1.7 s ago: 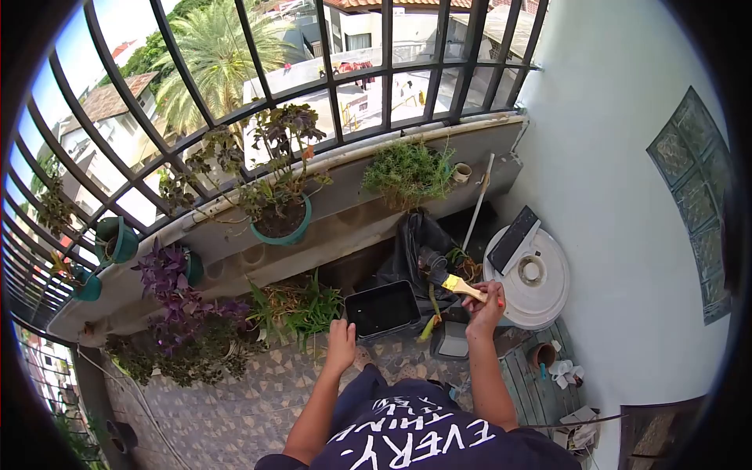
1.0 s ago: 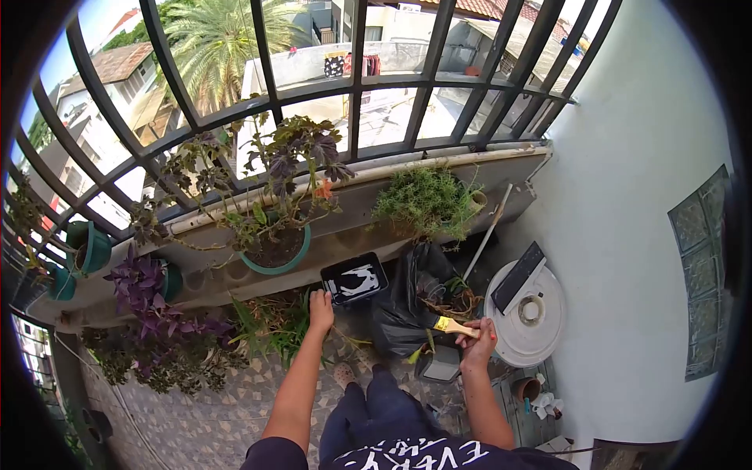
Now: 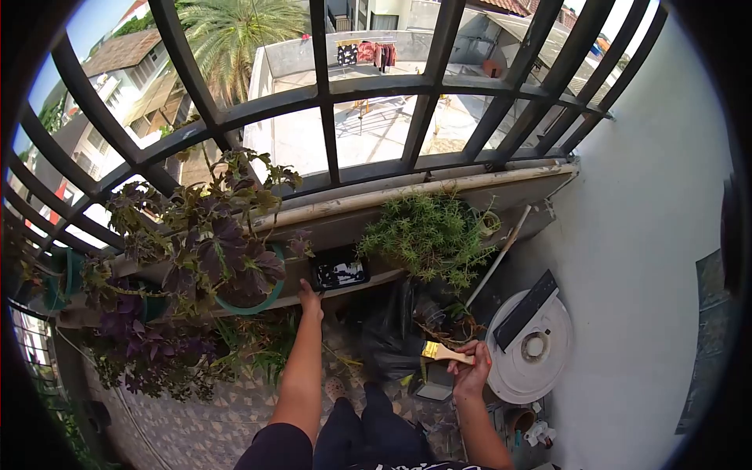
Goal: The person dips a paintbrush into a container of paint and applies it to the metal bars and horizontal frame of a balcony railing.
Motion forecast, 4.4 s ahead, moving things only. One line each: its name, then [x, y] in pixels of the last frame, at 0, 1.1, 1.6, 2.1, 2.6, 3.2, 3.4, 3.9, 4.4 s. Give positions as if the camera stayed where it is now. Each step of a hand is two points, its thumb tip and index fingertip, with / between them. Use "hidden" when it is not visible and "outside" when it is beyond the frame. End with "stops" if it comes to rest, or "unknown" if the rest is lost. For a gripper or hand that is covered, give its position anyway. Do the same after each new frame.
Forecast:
paintbrush with red-tipped handle: [444, 352] [387, 327] [206, 74] [199, 27] [225, 48] outside outside outside hidden
left hand: [300, 277]/[304, 282] outside outside stops
right hand: [486, 342]/[472, 354] [397, 359]/[465, 398] [218, 122]/[196, 112] [207, 83]/[180, 81] [232, 109]/[205, 106] outside outside outside unknown

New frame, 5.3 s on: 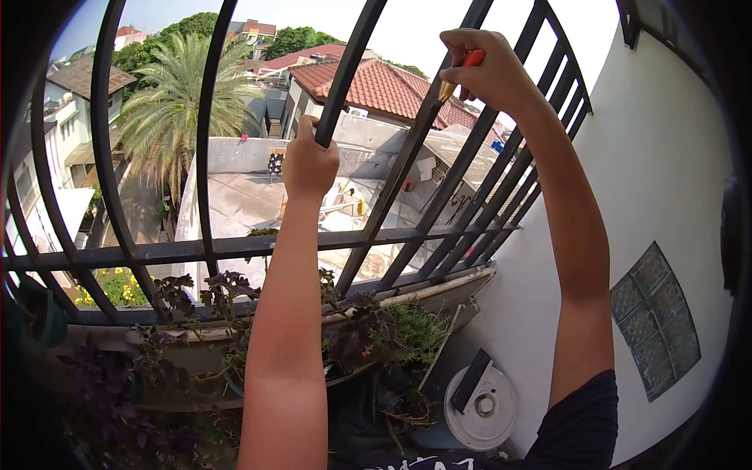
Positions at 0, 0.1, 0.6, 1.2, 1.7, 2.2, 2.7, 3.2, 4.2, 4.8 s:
paintbrush with red-tipped handle: [451, 82] [456, 61] [465, 51] [480, 22] [477, 17] outside outside outside hidden [375, 218]
right hand: [441, 72]/[443, 41] [447, 51]/[446, 19] [452, 39]/[452, 15] [480, 9]/outside [483, 1]/outside outside outside outside outside [375, 221]/[376, 215]

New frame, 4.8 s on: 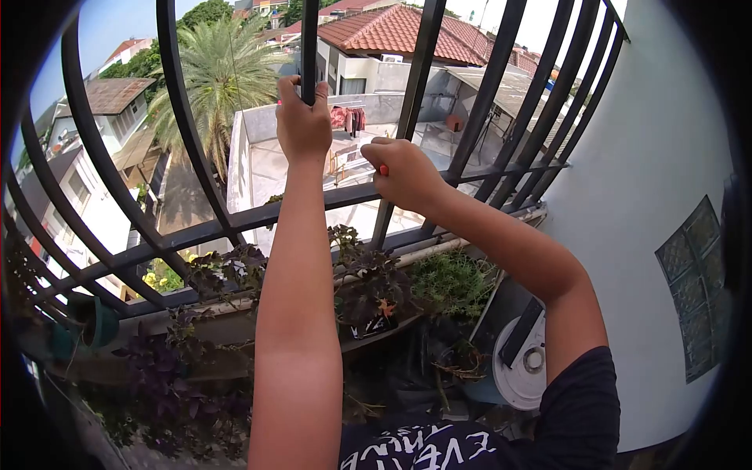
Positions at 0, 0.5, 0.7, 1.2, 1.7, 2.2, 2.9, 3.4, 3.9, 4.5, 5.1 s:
paintbrush with red-tipped handle: [382, 168] [382, 164] [383, 163] [453, 231] [581, 387] hidden hidden hidden hidden hidden hidden
left hand: [323, 83]/[303, 85] [318, 85]/[291, 77] [319, 83]/[287, 75] [333, 85]/[289, 73] [334, 391]/[278, 350] outside unknown
right hand: [382, 171]/[382, 164] [376, 181]/[375, 172] [378, 171]/[375, 161] [384, 167]/[374, 154] [577, 418]/[597, 394] unknown

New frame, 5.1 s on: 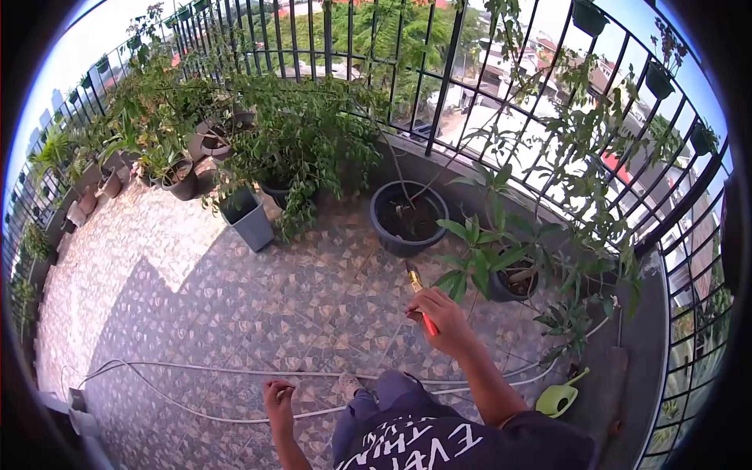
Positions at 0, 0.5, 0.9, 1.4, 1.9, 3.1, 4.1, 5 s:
paintbrush with red-tipped handle: [419, 294] [340, 203] [306, 177] [268, 199] [302, 260] outside hidden hidden
left hand: [290, 390]/[289, 386] [259, 292]/[259, 289] [272, 232]/[263, 197] [246, 229]/[268, 178] [267, 262]/[304, 212] outside unknown
right hand: [417, 319]/[414, 308] [337, 222]/[333, 211] [291, 201]/[293, 178] [242, 224]/[259, 202] [267, 270]/[289, 265] outside unknown

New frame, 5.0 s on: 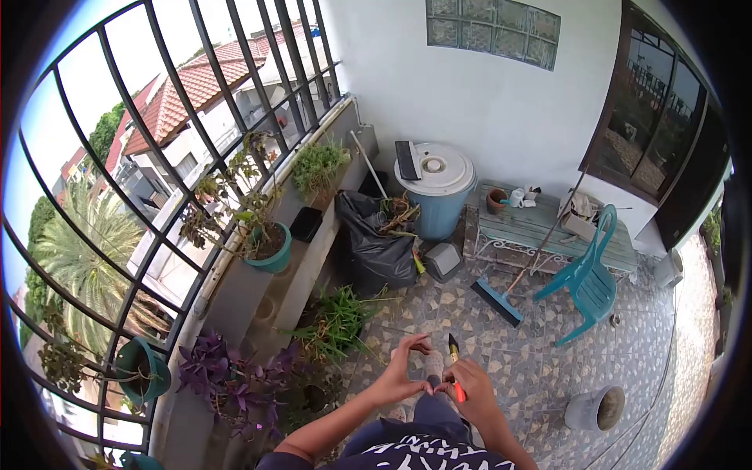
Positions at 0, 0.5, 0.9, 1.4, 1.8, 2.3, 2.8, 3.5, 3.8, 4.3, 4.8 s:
paintbrush with red-tipped handle: [455, 364] [406, 194] [339, 161] [242, 79] [211, 56] [193, 14] outside outside [185, 15] [231, 113] [239, 121]
left hand: [435, 391]/[426, 334] [389, 218]/[369, 197] [309, 198]/[293, 188] [240, 193]/[238, 186] [237, 205]/[233, 197] [244, 190]/[237, 184] [238, 194]/[232, 189] [238, 200]/[232, 196] [239, 202]/[233, 198] [249, 206]/[245, 203] [255, 218]/[248, 216]
right hand: [439, 388]/[450, 379] [396, 210]/[404, 202] [344, 171]/[342, 162] [249, 83]/[251, 79] [219, 58]/[219, 55] [195, 12]/[193, 10] outside outside [188, 8]/[186, 11] [235, 112]/[235, 107] [243, 121]/[246, 114]

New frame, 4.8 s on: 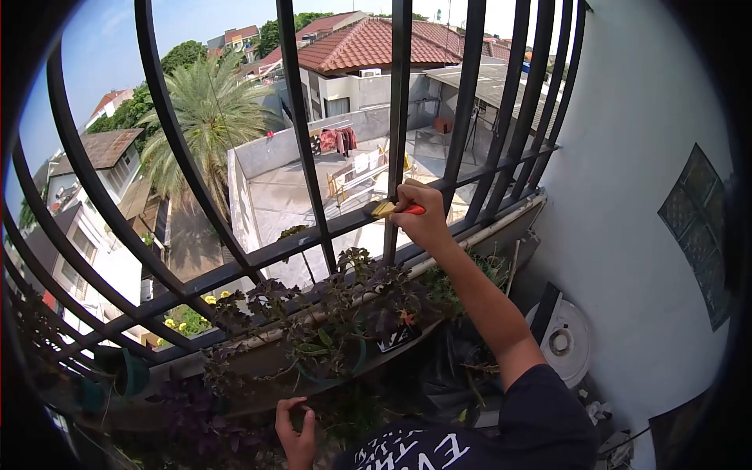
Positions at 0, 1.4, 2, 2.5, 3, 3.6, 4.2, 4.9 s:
paintbrush with red-tipped handle: [390, 209] [369, 207] [370, 206] [396, 209] [401, 208] [405, 213] [437, 187] [446, 182]
left hand: [311, 412]/[304, 402] [308, 425]/[300, 416] [315, 423]/[308, 413] [312, 425]/[303, 415] [303, 430]/[296, 421] [301, 432]/[294, 423] [299, 432]/[292, 424] [318, 426]/[311, 418]
right hand: [399, 213]/[410, 205] [386, 208]/[387, 200] [384, 197]/[387, 188] [406, 196]/[409, 195] [414, 200]/[424, 200] [408, 194]/[427, 204] [447, 187]/[452, 196] [462, 181]/[464, 186]

